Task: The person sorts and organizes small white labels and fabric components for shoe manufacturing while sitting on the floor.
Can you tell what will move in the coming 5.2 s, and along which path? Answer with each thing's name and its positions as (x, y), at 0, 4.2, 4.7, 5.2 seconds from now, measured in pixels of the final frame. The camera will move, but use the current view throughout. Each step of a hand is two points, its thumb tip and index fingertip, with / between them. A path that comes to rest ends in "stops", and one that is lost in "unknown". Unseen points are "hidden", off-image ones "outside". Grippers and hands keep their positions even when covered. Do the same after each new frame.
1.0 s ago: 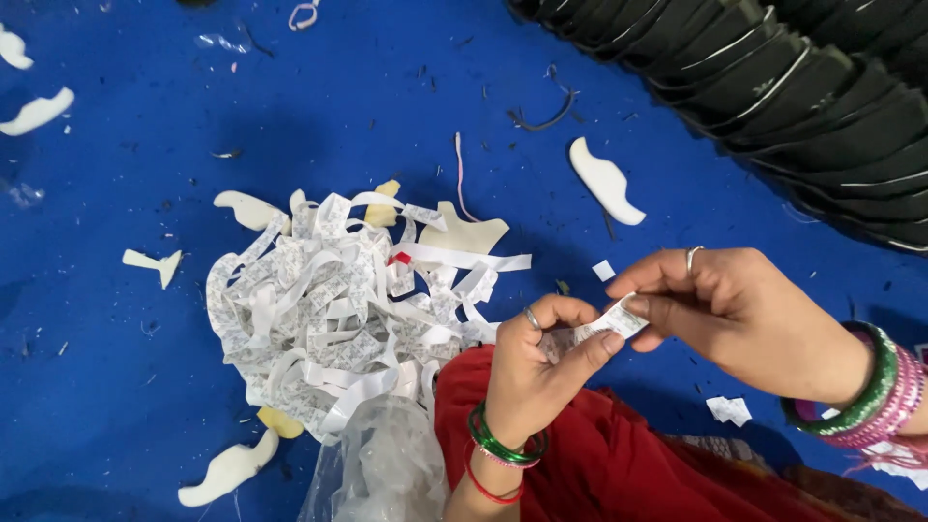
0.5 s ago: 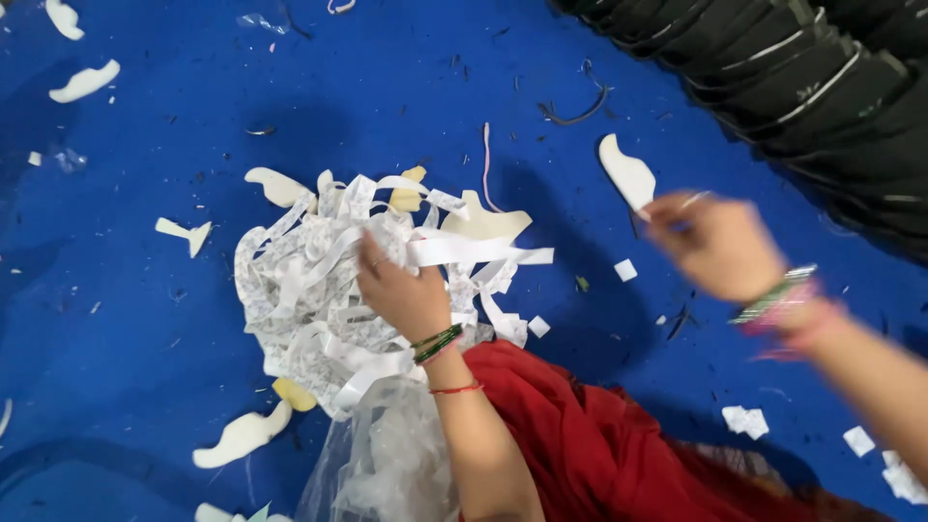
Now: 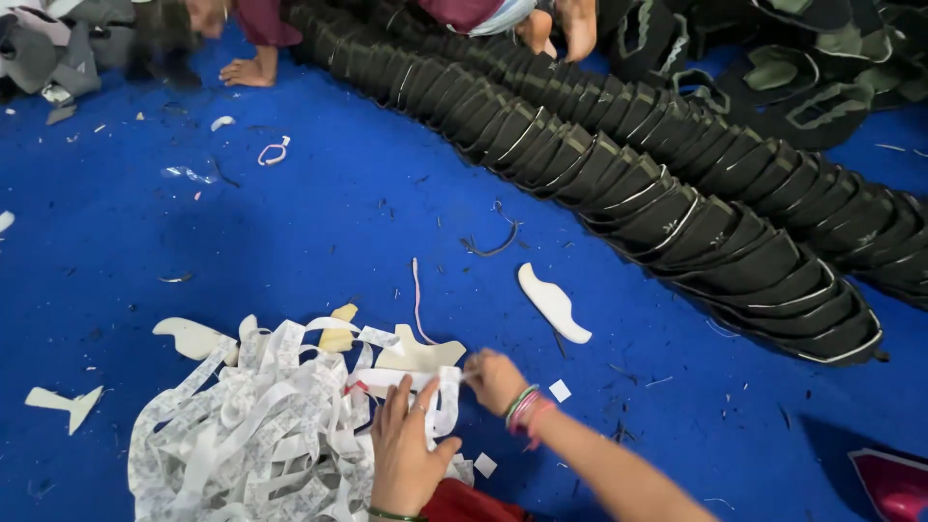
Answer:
tangled pile of white label ribbon: (254, 435) (254, 435) (167, 459) (241, 410)
long white printed label strip: (420, 383) outside outside outside
left hand: (458, 449)/(437, 378) (243, 481)/(219, 427) (284, 492)/(202, 460) (211, 445)/(129, 434)
right hand: (472, 379)/(467, 375) outside unknown

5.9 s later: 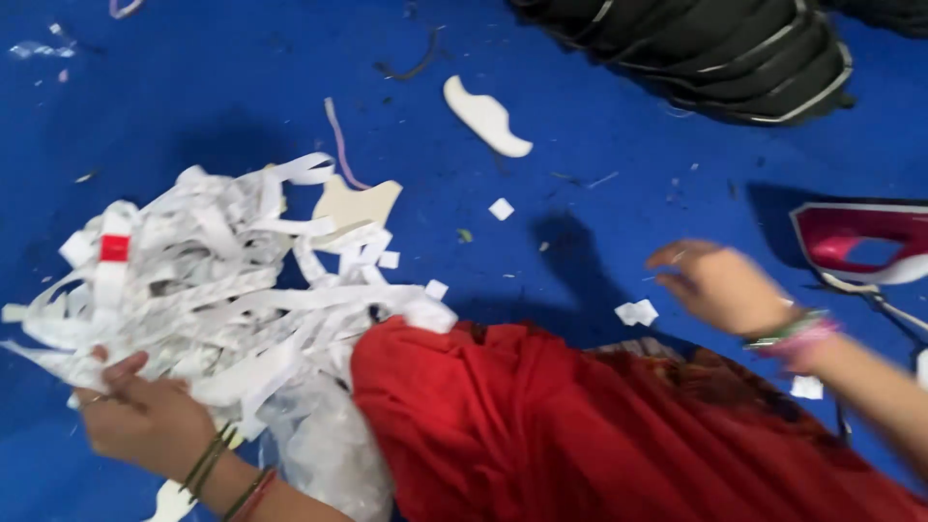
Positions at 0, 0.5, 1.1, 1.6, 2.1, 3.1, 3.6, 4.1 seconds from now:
tangled pile of white label ribbon: (203, 290) (144, 325) (97, 372) (94, 388) stops
long white printed label strip: (312, 302) (224, 332) hidden hidden hidden hidden hidden hidden
yellow curved foam piece: hidden hidden (333, 341) (328, 357) (279, 348) (324, 368) (342, 367) (290, 484)
small white square label: (500, 209) (500, 209) (500, 209) (500, 209) (500, 209) (478, 218) hidden hidden
small white square label: hidden hidden (427, 301) (376, 279) (402, 269) (457, 247) hidden hidden
left hand: (112, 359)/(115, 338) (330, 311)/(309, 290) (181, 492)/(115, 493) (309, 404)/(307, 401) (267, 413)/(266, 396) (351, 339)/(346, 336) (333, 380)/(313, 365) (304, 394)/(288, 376)
right hand: (661, 282)/(650, 265) (635, 329)/(625, 301) (447, 317)/(434, 290) (392, 289)/(375, 276) (446, 257)/(435, 249) (470, 247)/(466, 237) (448, 274)/(443, 271) (406, 324)/(372, 288)

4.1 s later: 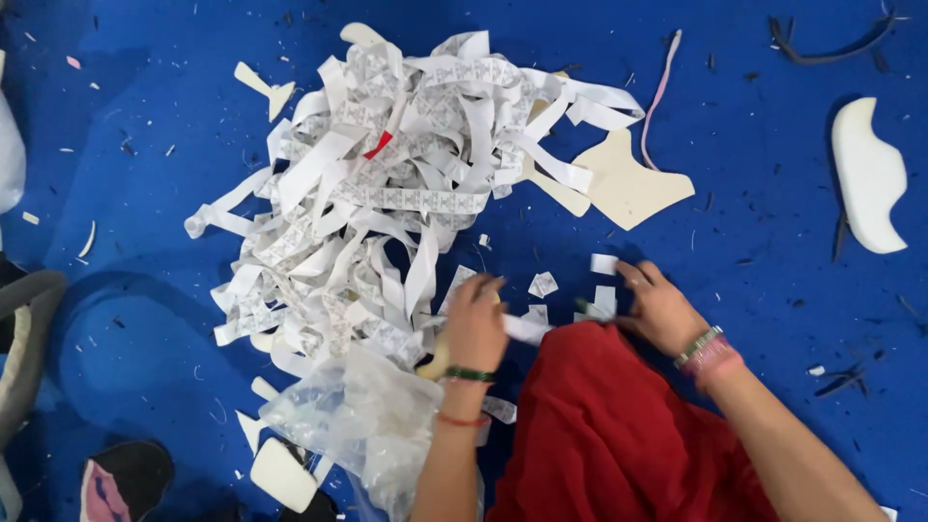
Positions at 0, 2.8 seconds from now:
yellow curved foam piece: (438, 361) (491, 255)
left hand: (498, 307)/(498, 283) (665, 239)/(687, 111)
right hand: (617, 324)/(615, 267) (807, 421)/(791, 337)

